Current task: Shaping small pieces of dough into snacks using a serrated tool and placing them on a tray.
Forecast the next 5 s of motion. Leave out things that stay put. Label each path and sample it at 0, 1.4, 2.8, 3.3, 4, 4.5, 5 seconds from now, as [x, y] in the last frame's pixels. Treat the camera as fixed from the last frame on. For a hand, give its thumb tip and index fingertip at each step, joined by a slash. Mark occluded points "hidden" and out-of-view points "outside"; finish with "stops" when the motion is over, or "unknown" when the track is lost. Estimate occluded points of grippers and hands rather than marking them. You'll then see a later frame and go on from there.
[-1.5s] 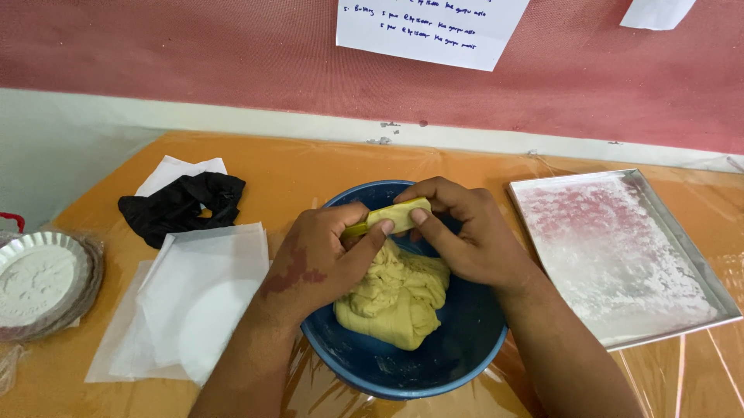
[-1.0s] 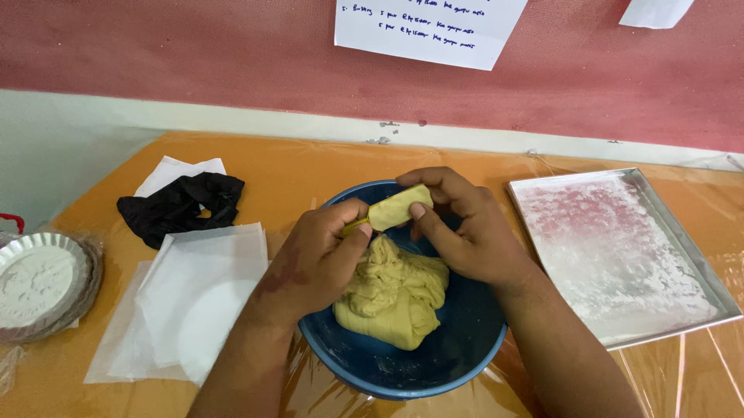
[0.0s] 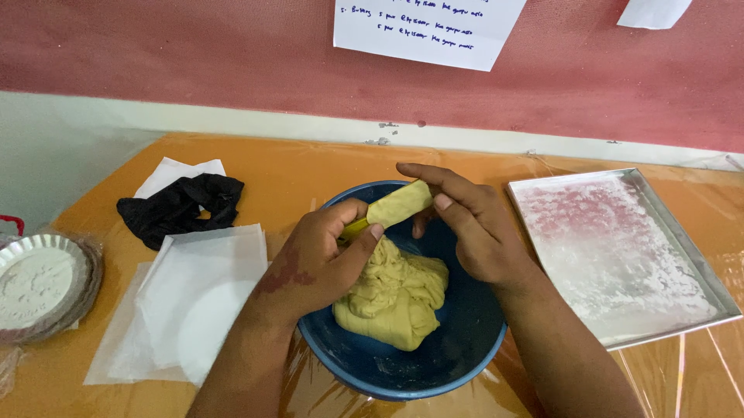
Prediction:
yellow ridged plastic paddle: [366, 221] [366, 225] [366, 217] [361, 224] [355, 233] stops
small dough piece: [400, 204] [401, 211] [398, 211] [396, 212] stops
left hand: [375, 229]/[380, 245] [376, 237]/[376, 248] [375, 220]/[384, 231] [367, 208]/[386, 228] [380, 231]/[369, 249] [380, 234]/[367, 254] [375, 238]/[371, 248]
right hand: [441, 194]/[403, 168] [415, 210]/[402, 193] [405, 217]/[391, 184] [403, 224]/[390, 182] [415, 221]/[387, 186] [408, 226]/[387, 187] [402, 227]/[387, 185]

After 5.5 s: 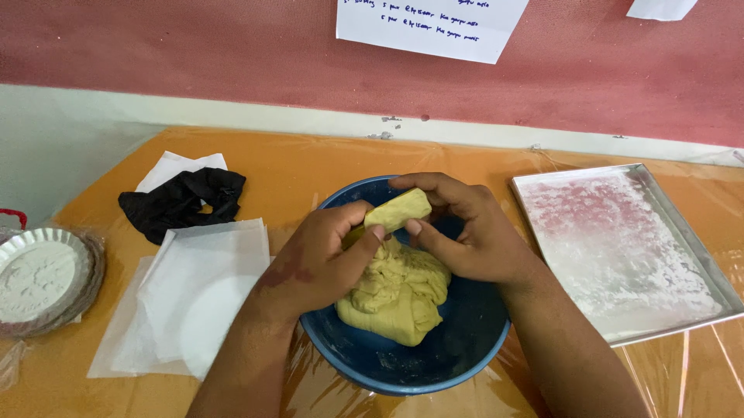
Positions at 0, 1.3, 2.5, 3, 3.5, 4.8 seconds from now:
yellow ridged plastic paddle: [364, 226] [380, 218] [382, 222] [386, 219] [390, 219] [382, 214]
small dough piece: [398, 211] [398, 224] [403, 229] [399, 227] [403, 228] [409, 198]
left hand: [373, 229]/[379, 245] [384, 222]/[376, 254] [382, 220]/[378, 256] [372, 218]/[367, 263] [379, 221]/[373, 261] [372, 228]/[403, 224]
right hand: [410, 222]/[389, 178] [406, 211]/[391, 208] [418, 205]/[390, 220] [417, 207]/[386, 212] [420, 208]/[385, 213] [431, 197]/[413, 150]

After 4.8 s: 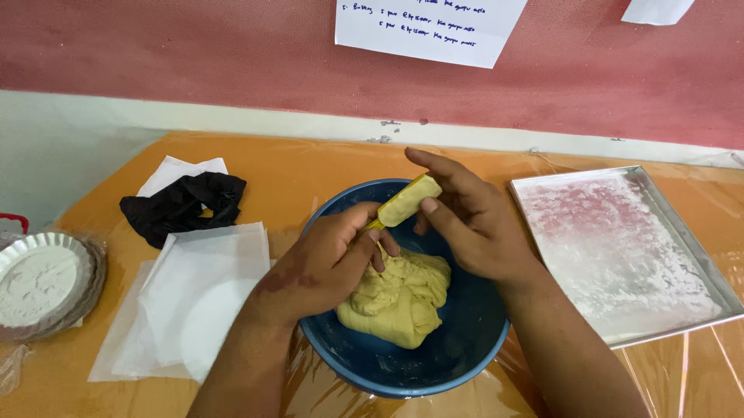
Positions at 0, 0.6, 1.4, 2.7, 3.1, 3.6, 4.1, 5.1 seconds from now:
yellow ridged plastic paddle: [381, 217] [385, 226] [387, 233] [388, 234] [392, 233] [390, 236] [392, 233] [397, 228]
left hand: [371, 231]/[402, 226] [380, 245]/[407, 226] [385, 257]/[405, 228] stops
right hand: [429, 200]/[411, 153] [399, 227]/[414, 154] [391, 240]/[409, 156] [393, 234]/[407, 152] [399, 223]/[410, 154] [392, 236]/[408, 155] [396, 233]/[409, 153] [420, 201]/[409, 153]

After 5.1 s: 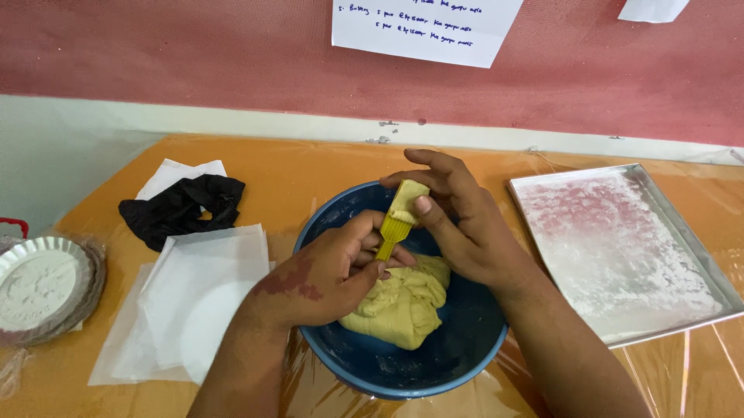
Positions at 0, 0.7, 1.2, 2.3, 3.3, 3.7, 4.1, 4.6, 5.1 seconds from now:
yellow ridged plastic paddle: [395, 229] [395, 225] [394, 224] [394, 212] [398, 217] stops
small dough piece: [408, 201] [408, 195] [408, 195] [410, 183] [422, 183] [425, 180] [511, 142] [547, 190] [527, 186]
right hand: [418, 201]/[406, 154] [407, 209]/[414, 153] [407, 216]/[414, 154] [412, 209]/[420, 170] [415, 204]/[421, 171] [424, 189]/[422, 166] [518, 144]/[512, 135] [549, 178]/[551, 189] [526, 177]/[531, 187]

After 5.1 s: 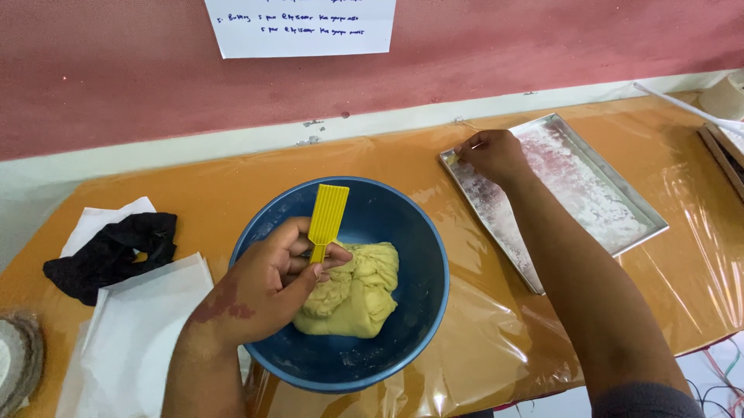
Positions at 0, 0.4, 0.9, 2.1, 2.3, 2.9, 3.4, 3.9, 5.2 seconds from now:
yellow ridged plastic paddle: [327, 217] [328, 218] [289, 189] [298, 203] [301, 205] [298, 204] [311, 215] [306, 211] [289, 199]
small dough piece: [455, 157] [457, 157] hidden [431, 166] stops
left hand: [324, 266]/[337, 243] [325, 266]/[337, 245] [289, 219]/[303, 209] [283, 225]/[301, 224] [283, 223]/[299, 223] [290, 231]/[297, 219] [309, 251]/[306, 217] [310, 246]/[298, 208] [269, 217]/[293, 221]
right hand: [456, 147]/[462, 156] [457, 150]/[466, 156] [437, 137]/[432, 140] [350, 244]/[342, 247] [337, 251]/[323, 254] [337, 252]/[314, 251] [321, 245]/[310, 249] [319, 240]/[307, 245] [332, 180]/[321, 187]

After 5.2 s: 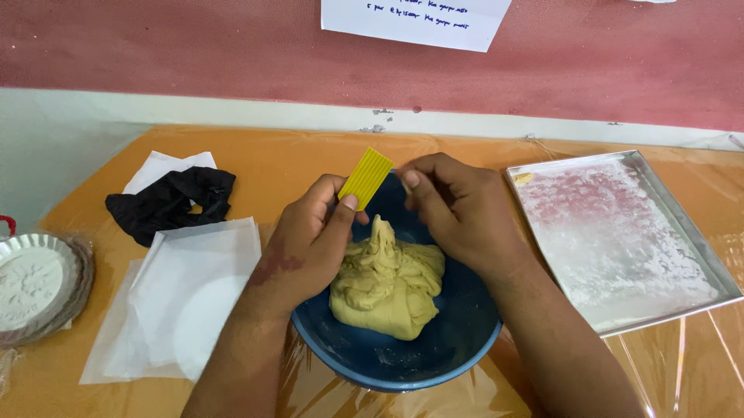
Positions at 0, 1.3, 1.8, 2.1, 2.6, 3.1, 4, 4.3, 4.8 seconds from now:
yellow ridged plastic paddle: [364, 182] [373, 192] [375, 193] [371, 192] [370, 193] [374, 200] [368, 204] [366, 212] [364, 215]
small dough piece: hidden [417, 214] [414, 205] [408, 206] [397, 209] [388, 212] [382, 205] [386, 210] [389, 212]
left hand: [342, 196]/[362, 205] [356, 205]/[370, 217] [361, 205]/[380, 214] [362, 206]/[381, 213] [360, 213]/[380, 210] [361, 208]/[383, 204] [378, 212]/[376, 234] [383, 225]/[375, 235] [380, 220]/[378, 237]
right hand: [413, 171]/[398, 177] [389, 225]/[399, 211] [392, 213]/[404, 198] [394, 194]/[389, 186] [403, 187]/[382, 187] [377, 214]/[382, 198] [394, 195]/[386, 172] [393, 197]/[387, 186] [393, 195]/[387, 191]

